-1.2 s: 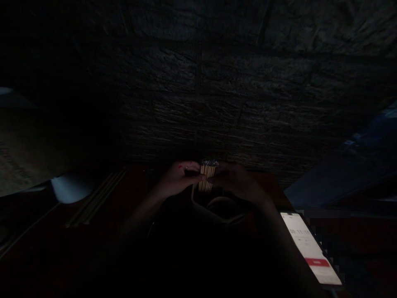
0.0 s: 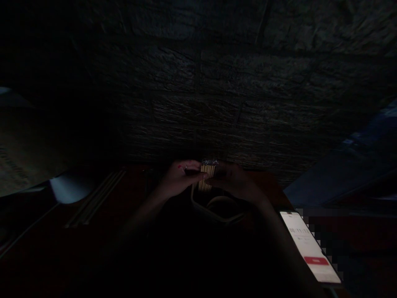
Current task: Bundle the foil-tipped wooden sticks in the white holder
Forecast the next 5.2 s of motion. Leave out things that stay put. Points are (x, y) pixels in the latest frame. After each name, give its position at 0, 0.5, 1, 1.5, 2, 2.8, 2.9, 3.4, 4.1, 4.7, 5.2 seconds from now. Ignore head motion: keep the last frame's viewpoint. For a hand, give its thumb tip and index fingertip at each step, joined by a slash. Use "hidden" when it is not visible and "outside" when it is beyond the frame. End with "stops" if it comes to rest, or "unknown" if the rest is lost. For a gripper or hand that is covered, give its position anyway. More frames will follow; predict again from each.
left hand: (207, 175)/(205, 172) (207, 174)/(205, 172) (208, 175)/(206, 172) (207, 174)/(203, 176) (208, 175)/(204, 176) (205, 177)/(204, 175) (204, 176)/(204, 175) (205, 176)/(205, 175) (205, 178)/(206, 174) (203, 176)/(204, 166) (206, 172)/(206, 163)
right hand: (208, 181)/(202, 170) (208, 181)/(201, 170) (208, 181)/(204, 173) (211, 179)/(207, 174) (212, 180)/(208, 177) (210, 179)/(206, 171) (209, 179)/(205, 171) (210, 180)/(204, 171) (209, 181)/(205, 173) (212, 180)/(210, 174) (210, 177)/(205, 166)

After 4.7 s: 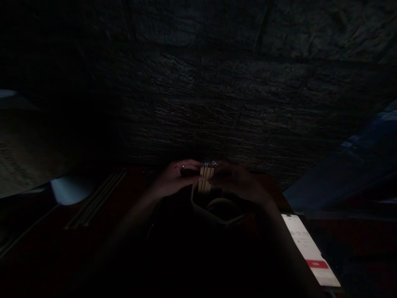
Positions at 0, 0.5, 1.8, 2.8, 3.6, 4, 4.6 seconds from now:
right hand: (212, 182)/(210, 176) (210, 179)/(205, 168) (209, 180)/(205, 167) (212, 182)/(207, 175) (210, 182)/(207, 177) (210, 182)/(207, 177) (208, 181)/(204, 175)

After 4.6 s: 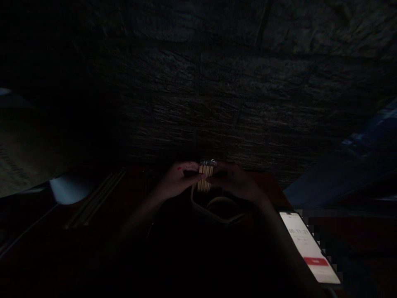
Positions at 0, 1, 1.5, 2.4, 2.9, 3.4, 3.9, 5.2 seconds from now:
left hand: (204, 175)/(204, 174) (202, 175)/(203, 167) (175, 159)/(176, 166) (170, 166)/(167, 159) (203, 163)/(199, 150) (210, 171)/(206, 153) (212, 170)/(208, 152) (210, 161)/(209, 154)
right hand: (208, 180)/(204, 173) (212, 181)/(210, 176) (227, 178)/(223, 165) (220, 185)/(216, 176) (215, 187)/(211, 184) (213, 185)/(210, 183) stops

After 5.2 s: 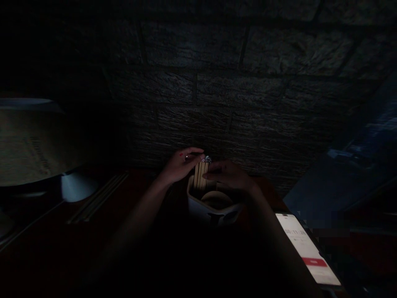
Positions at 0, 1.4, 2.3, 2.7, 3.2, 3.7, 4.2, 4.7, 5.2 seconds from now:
left hand: (204, 156)/(205, 151) (205, 155)/(204, 162) (204, 163)/(206, 161) (204, 173)/(204, 167) (204, 173)/(205, 169) stops
right hand: (205, 176)/(203, 177) (202, 177)/(199, 177) (202, 177)/(199, 177) (204, 176)/(203, 175) (204, 174)/(202, 172) (203, 175)/(201, 173) (203, 175)/(200, 168) (204, 173)/(200, 170) (204, 176)/(199, 171)

